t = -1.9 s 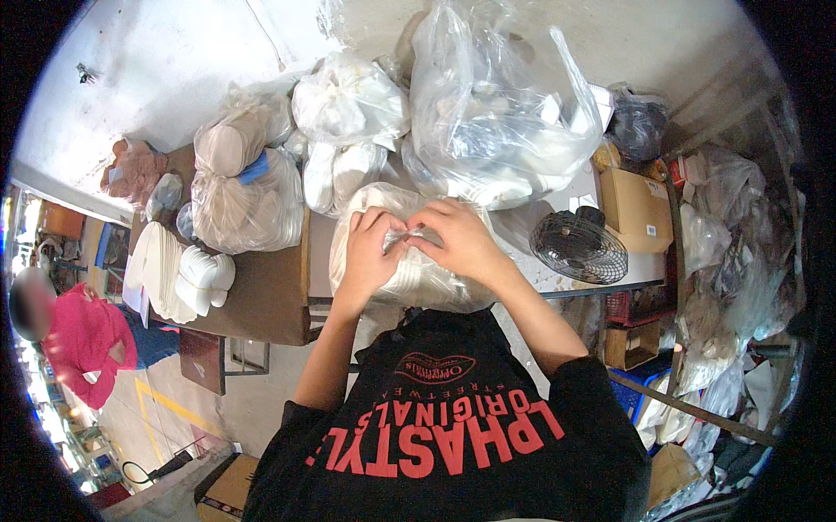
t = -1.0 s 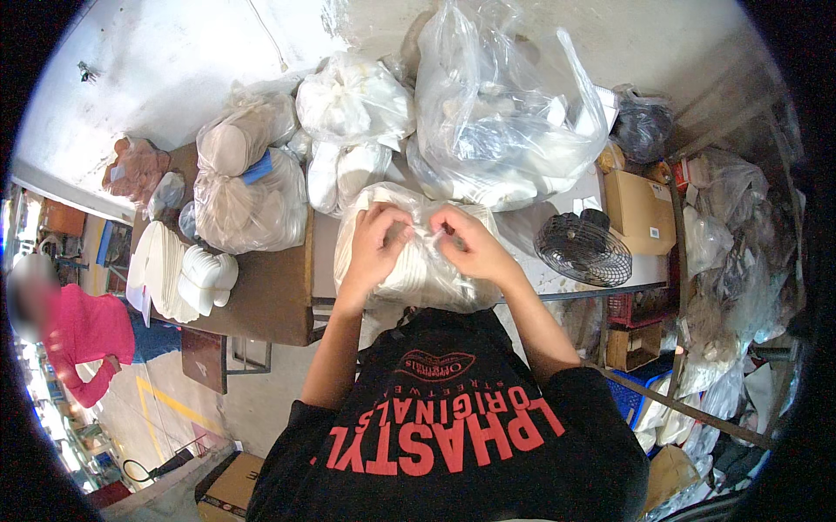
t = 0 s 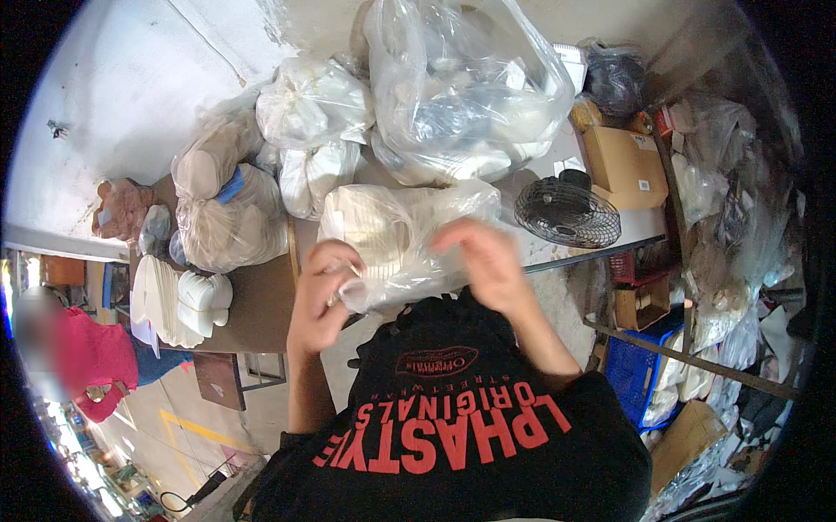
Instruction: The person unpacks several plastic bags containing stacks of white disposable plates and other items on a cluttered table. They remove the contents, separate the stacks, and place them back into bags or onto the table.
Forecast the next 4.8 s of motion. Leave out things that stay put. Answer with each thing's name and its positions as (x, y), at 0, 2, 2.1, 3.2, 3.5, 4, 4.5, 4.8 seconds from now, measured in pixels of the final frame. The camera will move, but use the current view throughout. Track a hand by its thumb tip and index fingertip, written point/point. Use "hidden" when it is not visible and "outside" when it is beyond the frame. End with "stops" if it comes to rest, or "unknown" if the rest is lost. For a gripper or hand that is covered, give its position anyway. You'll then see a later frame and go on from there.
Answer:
thin banded stack of cream-colored pieces: hidden (414, 243) (412, 241) (408, 236) (409, 236) (419, 240) (411, 244) (378, 244)
left hand: (349, 303)/(354, 287) (436, 258)/(389, 204) (433, 258)/(388, 205) (426, 250)/(403, 212) (426, 249)/(403, 211) (433, 257)/(409, 216) (426, 261)/(398, 215) (396, 271)/(363, 220)
right hand: (462, 252)/(448, 241) (468, 242)/(475, 236) (467, 240)/(476, 235) (444, 241)/(464, 244) (448, 242)/(469, 242) (435, 223)/(447, 209) (428, 211)/(425, 203) (439, 214)/(428, 197)

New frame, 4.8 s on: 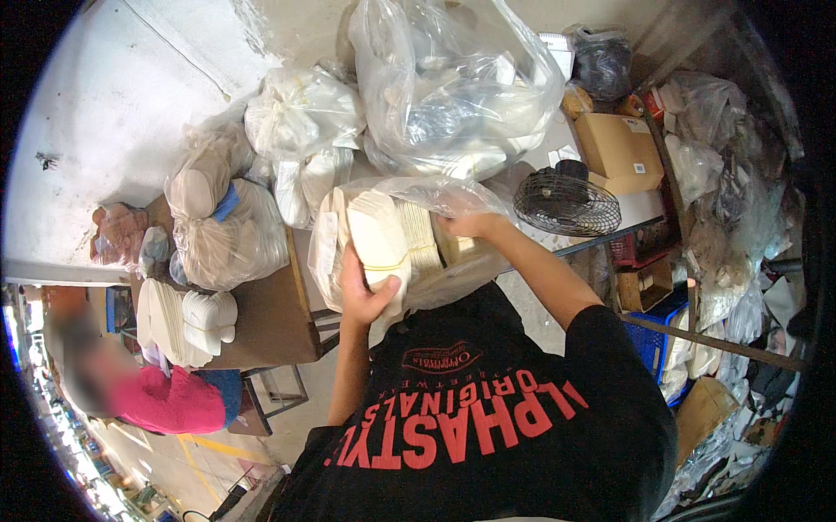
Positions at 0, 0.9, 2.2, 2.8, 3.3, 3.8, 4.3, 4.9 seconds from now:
clear plastic bag of cream-colored stacks: (398, 245) (399, 244) (415, 243) (416, 249) (395, 251) (391, 253) stops
thin banded stack of cream-colored pieces: (380, 251) (382, 251) (386, 258) (398, 252) (425, 258) (460, 246) (466, 259) (464, 261)
thick banded stack of cream-colored pieces: (457, 241) (468, 237) (467, 271) (474, 262) (481, 269) (497, 267) (501, 281) (498, 287)
left hand: (401, 277)/(364, 228) (400, 278)/(364, 225) (403, 284)/(365, 226) (414, 275)/(388, 227) (446, 279)/(437, 249) (475, 243)/(474, 235) (477, 266)/(476, 250) (469, 272)/(474, 249)
right hand: (438, 214)/(426, 198) (437, 230)/(433, 209) (484, 292)/(473, 261) (509, 281)/(515, 243) (527, 264)/(534, 257) (523, 246)/(516, 250) (531, 268)/(520, 272) (524, 290)/(512, 282)

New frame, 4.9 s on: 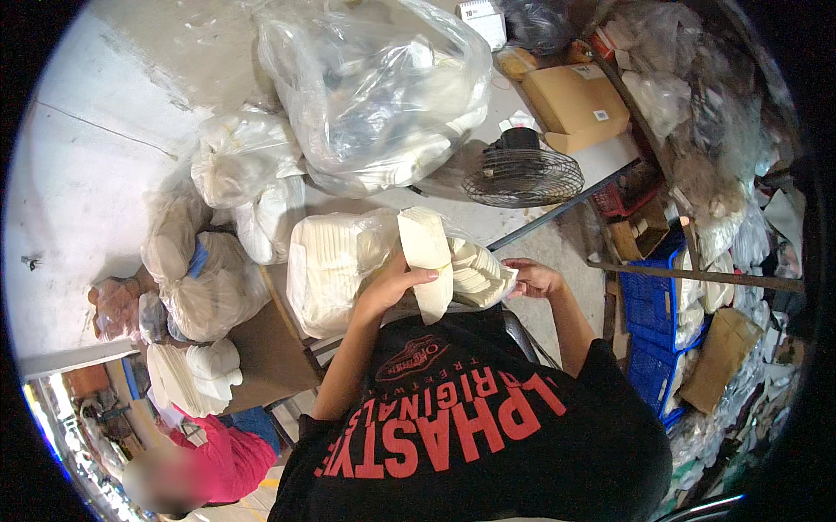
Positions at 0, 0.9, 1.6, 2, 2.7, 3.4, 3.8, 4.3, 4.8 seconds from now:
clear plastic bag of cream-colored stacks: (368, 266) (357, 259) (318, 260) (333, 248) (305, 265) stops
thin banded stack of cream-colored pieces: (427, 261) (405, 241) (292, 333) (298, 340) (295, 330) (308, 340) (307, 339) (306, 365) (275, 390)
thick banded stack of cream-colored pieces: (478, 274) (454, 249) (344, 310) (354, 309) (344, 314) (353, 312) (331, 334) (274, 373) (263, 367)
left hand: (433, 272)/(437, 245) (401, 246)/(416, 227) (276, 346)/(296, 305) (291, 352)/(314, 322) (280, 337)/(311, 283) (305, 347)/(326, 308) (300, 342)/(318, 305) (295, 362)/(305, 325) (280, 395)/(283, 374)
right hand: (505, 271)/(493, 265) (447, 287)/(477, 233) (388, 354)/(341, 345) (424, 281)/(415, 260) (425, 267)/(413, 234) (456, 264)/(450, 250) (432, 291)/(401, 232) (353, 376)/(268, 345) (311, 305)/(282, 273)

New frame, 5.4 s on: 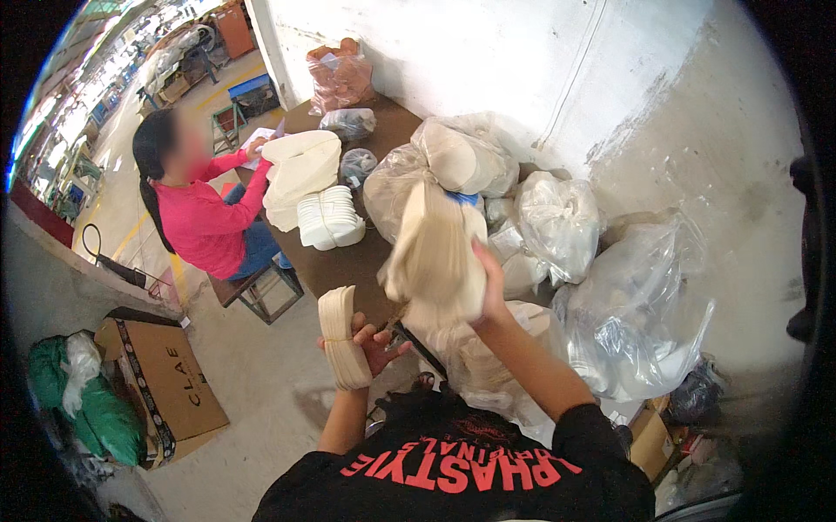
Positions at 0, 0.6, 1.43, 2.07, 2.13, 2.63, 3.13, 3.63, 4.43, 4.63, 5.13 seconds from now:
clear plastic bag of cream-colored stacks: (490, 352) (490, 352) (537, 378) (521, 381) (524, 383) (542, 391) (530, 385) (547, 416) (533, 387) (531, 384) (531, 380)
thin banded stack of cream-colored pieces: (342, 338) (361, 346) (521, 396) (541, 403) (540, 404) (544, 412) hidden hidden hidden hidden hidden
thick banded stack of cream-colored pieces: (435, 258) (372, 134) hidden hidden hidden hidden hidden hidden hidden hidden hidden
left hand: (319, 338)/(351, 331) (338, 343)/(371, 336) (528, 403)/(524, 391) (528, 420)/(533, 384) (526, 419)/(534, 381) (489, 379)/(525, 353) (460, 355)/(481, 338) (512, 392)/(534, 361) (477, 366)/(492, 346) (496, 331)/(501, 331) (515, 386)/(514, 378)
right hand: (478, 240)/(446, 231) (443, 277)/(425, 280) (554, 453)/(556, 447) (543, 444)/(549, 436) (554, 445)/(560, 439) (567, 457)/(575, 453) (536, 426)/(548, 415) (525, 400)/(534, 394) (577, 399)/(560, 389) (566, 382)/(552, 378) (498, 381)/(513, 372)

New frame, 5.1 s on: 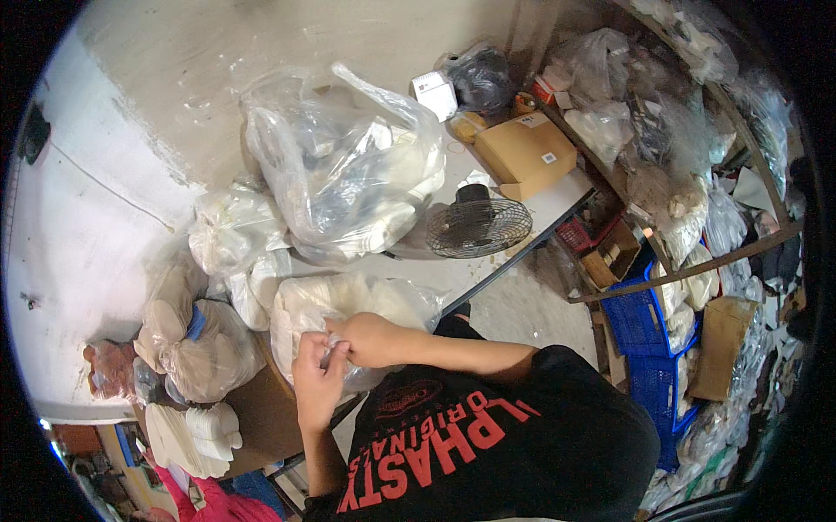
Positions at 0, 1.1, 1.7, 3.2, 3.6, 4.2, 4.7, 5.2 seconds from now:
clear plastic bag of cream-colored stacks: (342, 320) (355, 316) (358, 312) (357, 314) (345, 317) (317, 327) (275, 149) (383, 102)
large clear plastic bag with handles: (346, 170) (346, 170) (346, 170) (346, 170) (346, 170) (350, 149) (401, 159) (412, 136)
left hand: (337, 344)/(328, 344) (322, 344)/(319, 310) (328, 353)/(298, 311) (341, 344)/(322, 329) (306, 333)/(300, 325) (218, 349)/(227, 351) (135, 64)/(127, 84) (332, 47)/(326, 55)
right hand: (340, 351)/(337, 330) (328, 370)/(328, 363) (331, 351)/(326, 345) (344, 348)/(349, 344) (393, 281)/(392, 277) (389, 115)/(387, 90) (418, 119)/(410, 123) (415, 67)/(404, 69)

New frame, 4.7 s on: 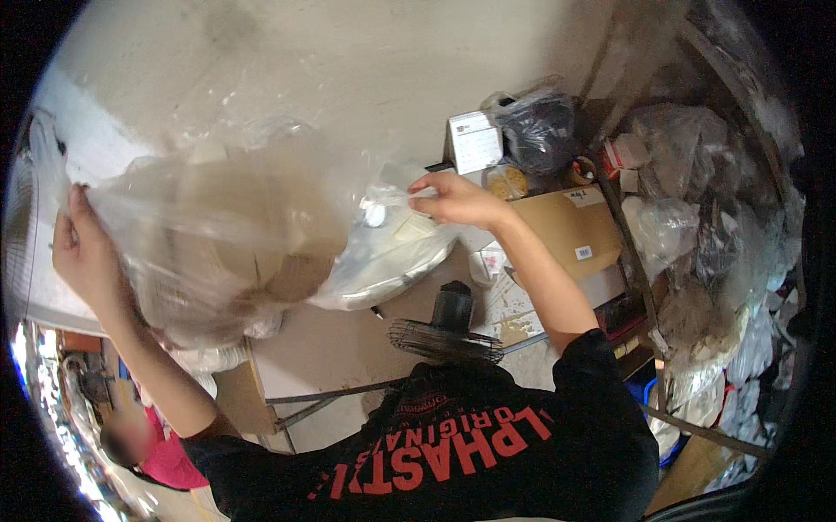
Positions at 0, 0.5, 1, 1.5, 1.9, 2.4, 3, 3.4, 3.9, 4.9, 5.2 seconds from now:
clear plastic bag of cream-colored stacks: (229, 241) (368, 179) (400, 159) (364, 165) (395, 174) (403, 165) (417, 165) (432, 174) (443, 166) (410, 157) (361, 173)
large clear plastic bag with handles: (385, 241) (386, 235) (351, 224) (296, 208) (274, 217) (274, 217) (274, 217) (274, 217) (315, 215) (322, 202) (307, 224)
left hand: (81, 192)/(89, 189) (316, 100)/(309, 108) (438, 88)/(434, 79) (432, 153)/(432, 137) (312, 137)/(303, 119) (375, 193)/(323, 178) (388, 206)/(350, 178) (378, 228)/(366, 182) (390, 197)/(388, 192) (281, 197)/(261, 160) (278, 209)/(268, 201)
right hand: (413, 201)/(410, 195) (426, 128)/(412, 129) (474, 138)/(462, 124) (415, 171)/(429, 103) (450, 147)/(445, 132) (480, 123)/(475, 107) (469, 129)/(476, 124) (506, 157)/(505, 145) (513, 153)/(511, 140) (454, 144)/(456, 130) (389, 204)/(385, 174)

